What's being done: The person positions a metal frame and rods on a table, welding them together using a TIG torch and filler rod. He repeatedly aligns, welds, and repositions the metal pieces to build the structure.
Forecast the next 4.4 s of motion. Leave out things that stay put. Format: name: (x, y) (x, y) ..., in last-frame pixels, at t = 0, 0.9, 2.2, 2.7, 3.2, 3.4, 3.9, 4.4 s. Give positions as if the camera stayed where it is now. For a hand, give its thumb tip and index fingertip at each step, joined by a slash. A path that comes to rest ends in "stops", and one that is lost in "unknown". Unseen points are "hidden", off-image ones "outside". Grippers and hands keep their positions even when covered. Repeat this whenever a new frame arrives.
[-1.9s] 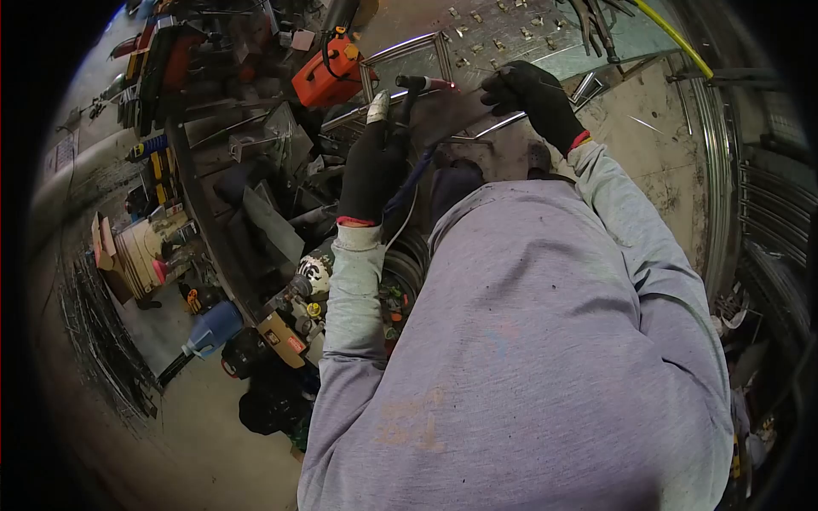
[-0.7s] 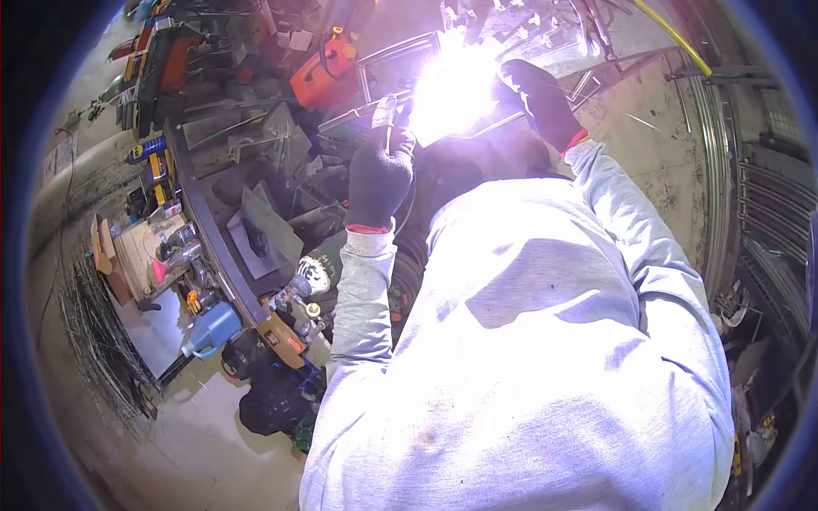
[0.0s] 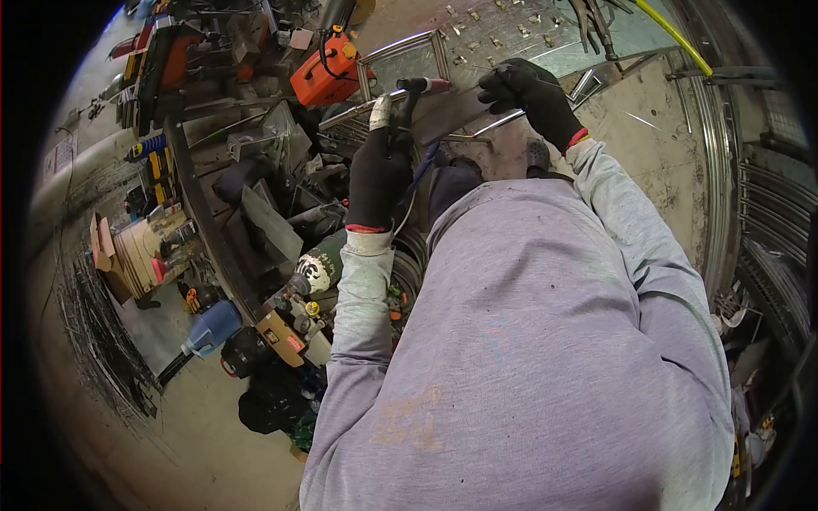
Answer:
TIG torch with pink nozzle: (406, 110) (391, 119) (331, 195) (342, 205) (338, 215) (340, 206) (353, 190) (348, 192)
rectangular steel tube frame: (403, 69) (403, 69) (403, 69) (400, 85) (352, 62) (388, 51) (423, 57) (441, 59)
left hand: (404, 137)/(388, 107) (403, 157)/(400, 151) (351, 203)/(344, 198) (353, 218)/(353, 217) (355, 230)/(364, 221) (361, 215)/(364, 212) (383, 203)/(366, 194) (376, 203)/(358, 196)
right hand: (511, 69)/(490, 75) (509, 69)/(493, 72) (504, 22)/(547, 32) (398, 105)/(385, 89) (336, 63)/(337, 64) (397, 23)/(384, 26) (418, 16)/(399, 27) (433, 12)/(424, 32)

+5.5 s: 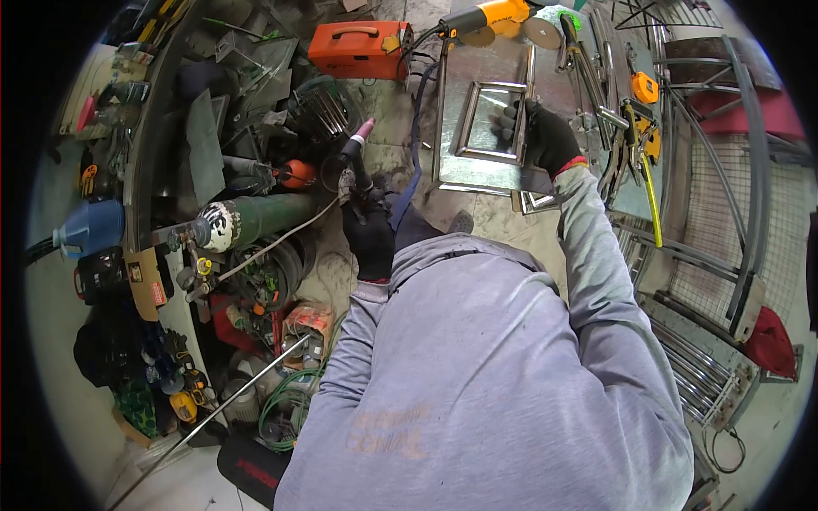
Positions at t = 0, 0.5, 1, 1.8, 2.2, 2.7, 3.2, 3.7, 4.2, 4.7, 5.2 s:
TIG torch with pink nozzle: (358, 170) (365, 146) (349, 119) (357, 136) (335, 113) (398, 113) (385, 128) (389, 134) (393, 136) (399, 121) (420, 123)
thin filler rod: hidden hidden hidden hidden hidden hidden hidden hidden hidden (621, 204) (599, 207)
left hand: (372, 193)/(366, 185) (373, 167)/(362, 154) (355, 143)/(340, 119) (368, 163)/(356, 147) (347, 144)/(337, 124) (423, 159)/(419, 154) (416, 167)/(411, 161) (417, 177)/(415, 178) (415, 179)/(415, 182) (394, 167)/(390, 152) (401, 159)/(396, 131)
right hand: (525, 99)/(509, 108) (510, 106)/(525, 100) (502, 110)/(514, 110) (520, 115)/(528, 99) (598, 130)/(601, 126) (610, 161)/(613, 155) (585, 190)/(587, 180) (580, 204)/(584, 195) (583, 208)/(576, 193) (592, 193)/(589, 179) (572, 188)/(552, 173)

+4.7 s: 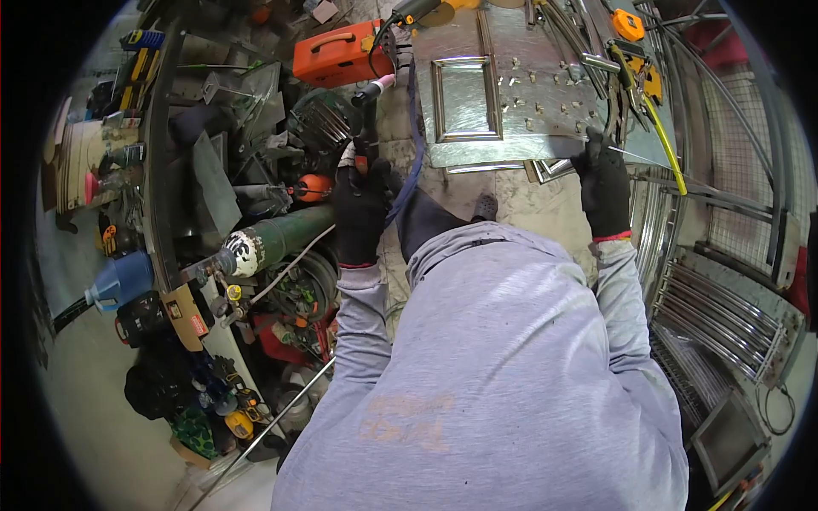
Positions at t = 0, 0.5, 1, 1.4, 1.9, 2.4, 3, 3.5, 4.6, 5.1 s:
TIG torch with pink nozzle: (369, 121) (390, 118) (434, 127) (441, 128) (444, 123) (457, 127) (434, 93) (435, 90) (447, 116) (448, 117)
rectangular steel tube frame: (467, 98) (467, 98) (467, 98) (467, 98) (467, 98) (471, 116) (471, 107) (470, 91) stops
thin filler rod: (626, 153) (601, 162) (579, 194) (571, 204) (573, 195) (592, 191) (576, 197) (575, 189) (570, 212) (570, 206)
left hand: (376, 166)/(370, 153) (379, 157)/(369, 132) (417, 150)/(416, 124) (426, 143)/(424, 124) (423, 138)/(424, 134) (441, 146)/(436, 121) (433, 104)/(424, 87) (426, 104)/(420, 86) (430, 131)/(430, 108) (430, 135)/(428, 119)
right hand: (592, 148)/(586, 133) (567, 146)/(542, 135) (521, 153)/(509, 143) (517, 156)/(508, 143) (527, 158)/(515, 146) (548, 154)/(535, 142) (512, 158)/(500, 146) (537, 137)/(516, 131) (523, 155)/(514, 138) (523, 159)/(514, 142)

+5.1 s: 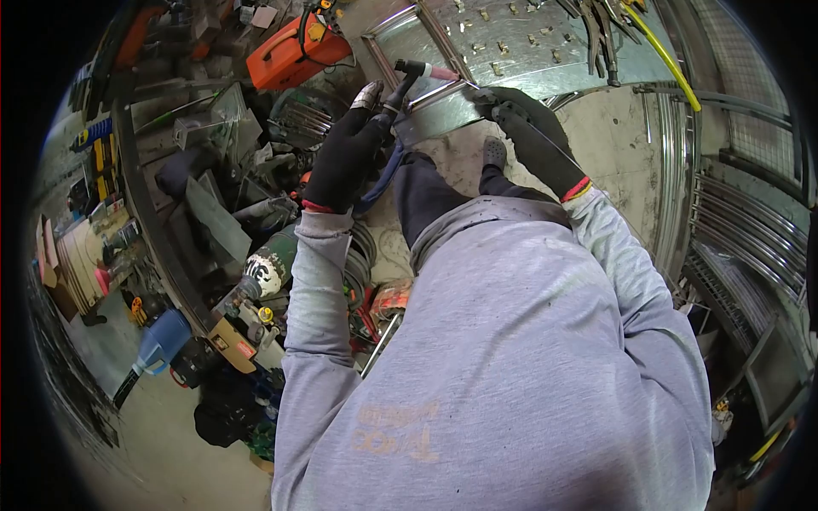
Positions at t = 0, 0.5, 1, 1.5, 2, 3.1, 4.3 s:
TIG torch with pink nozzle: (399, 92) (398, 91) (400, 90) (394, 90) (348, 44) (354, 76) (368, 57)
thin filler rod: (566, 153) (569, 156) (572, 157) (575, 150) (556, 108) hidden hidden
left hand: (384, 120)/(380, 100) (381, 116)/(385, 115) (387, 115)/(379, 90) (383, 118)/(376, 91) (345, 64)/(335, 49) (347, 100)/(338, 75) (364, 91)/(351, 64)
right hand: (497, 112)/(482, 95) (499, 107)/(483, 91) (500, 111)/(486, 93) (507, 108)/(491, 92) (483, 51)/(488, 27) (557, 30)/(541, 25) (514, 65)/(484, 62)

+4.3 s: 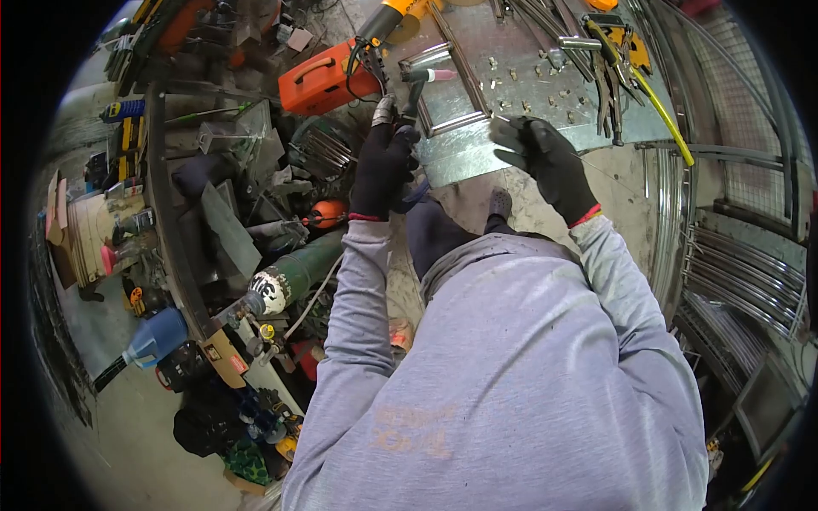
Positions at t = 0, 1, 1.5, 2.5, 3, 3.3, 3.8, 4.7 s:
TIG torch with pink nozzle: (413, 101) (426, 123) (429, 118) stops
thin filler rod: hidden (575, 153) (584, 169) stops
left hand: (407, 132)/(395, 104) (413, 141)/(410, 121) (418, 140)/(412, 119) (417, 138)/(412, 116) (419, 136)/(411, 118) (419, 135)/(419, 141) (416, 142)/(419, 121) (415, 135)/(417, 122)
right hand: (537, 125)/(512, 120) (515, 128)/(504, 121) (516, 135)/(505, 124) (516, 134)/(504, 120) (516, 133)/(504, 121) (512, 133)/(501, 123) stops

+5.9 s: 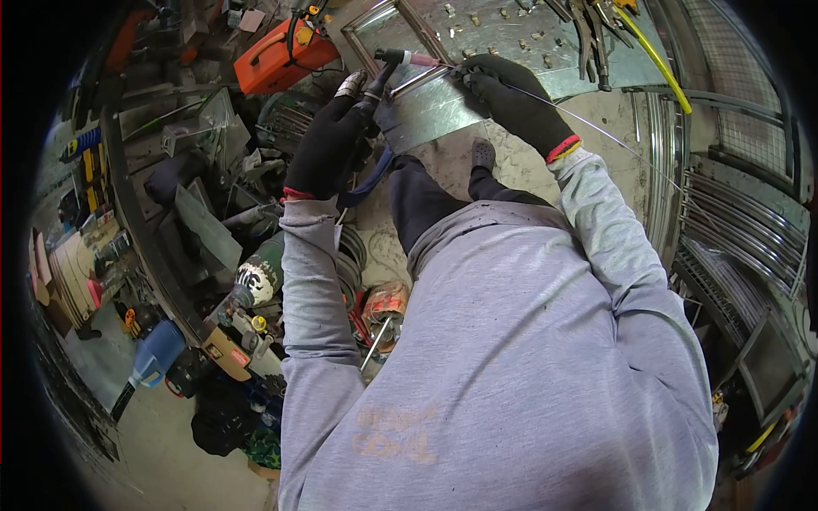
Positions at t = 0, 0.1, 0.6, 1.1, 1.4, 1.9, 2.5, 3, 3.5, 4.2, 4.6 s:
TIG torch with pink nozzle: (380, 80) (380, 80) (380, 80) (379, 82) (378, 81) (378, 80) (380, 77) (379, 78) (380, 78) (334, 103) (378, 118)
left hand: (367, 105)/(363, 81) (367, 105)/(362, 79) (368, 106)/(364, 83) (367, 104)/(364, 86) (363, 100)/(370, 97) (363, 100)/(369, 97) (360, 103)/(363, 79) (364, 102)/(369, 99) (366, 100)/(373, 93) (350, 134)/(336, 110) (383, 150)/(360, 127)
right hand: (471, 78)/(457, 72) (473, 78)/(460, 72) (472, 78)/(458, 73) (474, 76)/(460, 72) (472, 78)/(459, 74) (471, 80)/(458, 71) (465, 94)/(454, 74) (487, 73)/(472, 65) (482, 80)/(467, 71) (554, 59)/(524, 56) (565, 53)/(534, 67)

